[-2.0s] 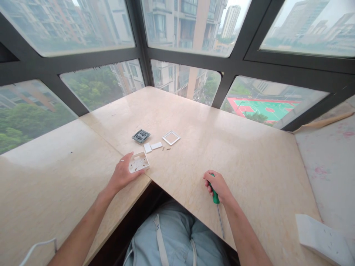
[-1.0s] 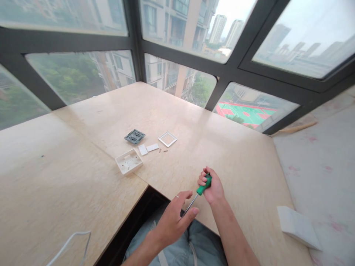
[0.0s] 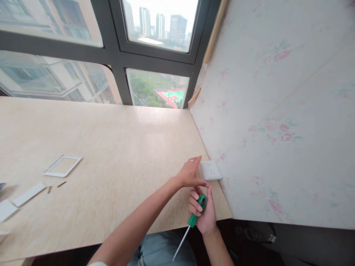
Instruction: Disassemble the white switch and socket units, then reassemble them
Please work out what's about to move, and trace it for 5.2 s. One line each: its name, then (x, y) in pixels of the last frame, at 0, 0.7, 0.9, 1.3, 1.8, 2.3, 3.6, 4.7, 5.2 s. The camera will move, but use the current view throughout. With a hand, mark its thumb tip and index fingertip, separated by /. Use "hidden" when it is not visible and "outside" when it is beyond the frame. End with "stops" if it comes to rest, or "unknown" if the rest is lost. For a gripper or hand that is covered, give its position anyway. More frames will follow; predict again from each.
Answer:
green-handled screwdriver: (191, 223) (195, 224) (189, 227) (164, 209) (116, 183) (114, 182) (110, 184) stops
white socket unit: (210, 170) (162, 179) (129, 192) (96, 204) (77, 213) (75, 217) (143, 212) (140, 207) (136, 208)
left hand: (208, 187)/(202, 157) (160, 193)/(156, 163) (124, 211)/(115, 181) (95, 222)/(77, 198) (77, 229)/(52, 209) (76, 219)/(55, 203) (143, 208)/(140, 189) (142, 209)/(136, 186) (139, 215)/(131, 186)
right hand: (206, 185)/(197, 189) (201, 188)/(196, 192) (196, 191)/(194, 193) (171, 179)/(172, 181) (115, 160)/(120, 161) (108, 173)/(116, 160) (144, 213)/(132, 194) (144, 211)/(134, 195) (134, 217)/(135, 188)

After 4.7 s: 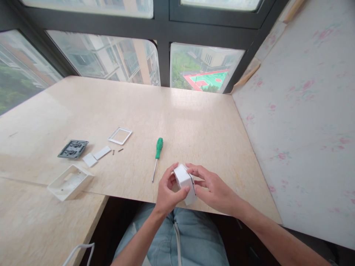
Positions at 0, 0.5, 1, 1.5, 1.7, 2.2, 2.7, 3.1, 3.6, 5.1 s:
white socket unit: (185, 183) (183, 182) (188, 187) (189, 188) (189, 188) (185, 191) (177, 181) (178, 182) (178, 182) (168, 186)
left hand: (189, 185)/(179, 163) (188, 190)/(177, 163) (197, 196)/(183, 166) (196, 193)/(190, 171) (195, 191)/(188, 172) (191, 188)/(184, 165) (178, 174)/(177, 165) (181, 174)/(181, 169) (182, 173)/(184, 169) (169, 166)/(176, 167)
right hand: (192, 188)/(183, 172) (186, 191)/(181, 165) (189, 191)/(184, 169) (192, 188)/(187, 170) (192, 186)/(185, 171) (185, 182)/(179, 176) (192, 195)/(179, 169) (194, 192)/(177, 182) (195, 191)/(180, 189) (171, 210)/(165, 167)

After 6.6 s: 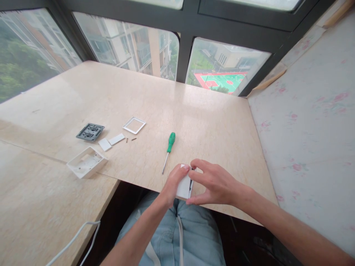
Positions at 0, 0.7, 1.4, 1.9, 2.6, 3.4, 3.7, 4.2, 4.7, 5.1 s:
white socket unit: (185, 184) (184, 181) (180, 177) (181, 174) (178, 178) (165, 169) (142, 175) (123, 181) (133, 176) (145, 171)
white socket cover frame: hidden hidden hidden hidden (189, 174) (195, 160) (177, 153) (138, 148) (125, 153) (125, 153)
left hand: (188, 164)/(190, 171) (185, 166)/(184, 165) (182, 171)/(177, 160) (187, 173)/(180, 161) (182, 170)/(180, 161) (150, 157)/(165, 151) (131, 168)/(145, 156) (111, 174)/(125, 167) (121, 171)/(132, 163) (134, 171)/(139, 156)
right hand: (186, 203)/(188, 178) (194, 190)/(185, 171) (185, 188)/(175, 161) (187, 185)/(180, 161) (190, 184)/(183, 165) (200, 159)/(202, 154) (182, 152)/(183, 147) (138, 147)/(139, 141) (157, 150)/(156, 150) (170, 153)/(169, 157)

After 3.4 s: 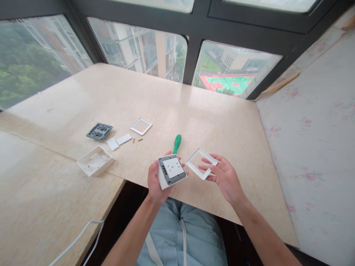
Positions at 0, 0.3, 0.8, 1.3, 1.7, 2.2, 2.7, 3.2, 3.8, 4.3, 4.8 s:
green-handled screwdriver: (175, 149) (175, 149) (175, 149) (175, 149) (175, 149) (175, 151) (198, 142) (197, 150) (188, 149) (177, 149) (175, 152)
white socket unit: (171, 171) (149, 176) (130, 181) (139, 177) (152, 172) (157, 167) (164, 163) (168, 163) stops
white socket cover frame: (201, 163) (183, 155) (144, 149) (131, 153) stops
left hand: (157, 158)/(171, 153) (138, 168)/(152, 157) (119, 173)/(132, 167) (128, 171)/(139, 163) (142, 172)/(145, 156) (150, 172)/(147, 155) (161, 168)/(155, 156) (177, 177)/(161, 154) (176, 173)/(163, 152) stops
right hand: (208, 163)/(209, 157) (189, 155)/(190, 150) (145, 147)/(146, 142) (164, 152)/(163, 152) (177, 156)/(176, 159) (173, 146)/(182, 140) (199, 131)/(199, 132) (200, 140)/(202, 131) (186, 142)/(190, 133) (162, 149)/(164, 148) (177, 149)/(167, 141)

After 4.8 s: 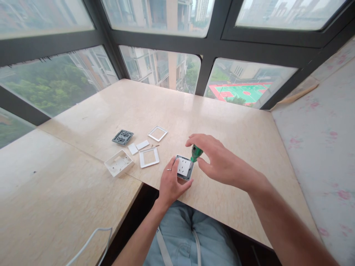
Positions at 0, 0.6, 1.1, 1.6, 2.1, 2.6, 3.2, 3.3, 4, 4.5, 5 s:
green-handled screwdriver: (194, 157) (195, 157) (196, 158) (196, 160) (197, 157) (197, 158) (196, 158) (199, 159) (194, 152) (184, 154) (180, 155)
right hand: (196, 154)/(187, 147) (189, 152)/(194, 141) (190, 155)/(193, 145) (188, 155)/(196, 147) (192, 157)/(189, 145) (194, 160)/(188, 141) (192, 152)/(195, 136) (196, 147)/(200, 138) (194, 143)/(194, 142) (182, 145)/(184, 148) (186, 154)/(172, 154)

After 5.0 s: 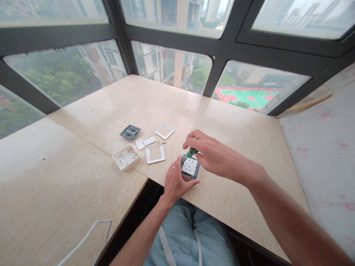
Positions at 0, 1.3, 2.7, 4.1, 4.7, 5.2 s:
green-handled screwdriver: (190, 154) (190, 152) (188, 151) (223, 159) (228, 164) (227, 167)
left hand: (199, 181)/(181, 155) (198, 181)/(182, 155) (198, 181)/(182, 155) (196, 177)/(180, 156) (194, 180)/(194, 168) (190, 173)/(185, 163)
right hand: (197, 153)/(184, 151) (191, 144)/(190, 142) (182, 144)/(185, 137) (234, 150)/(236, 142) (237, 160)/(235, 156) (237, 162)/(234, 158)

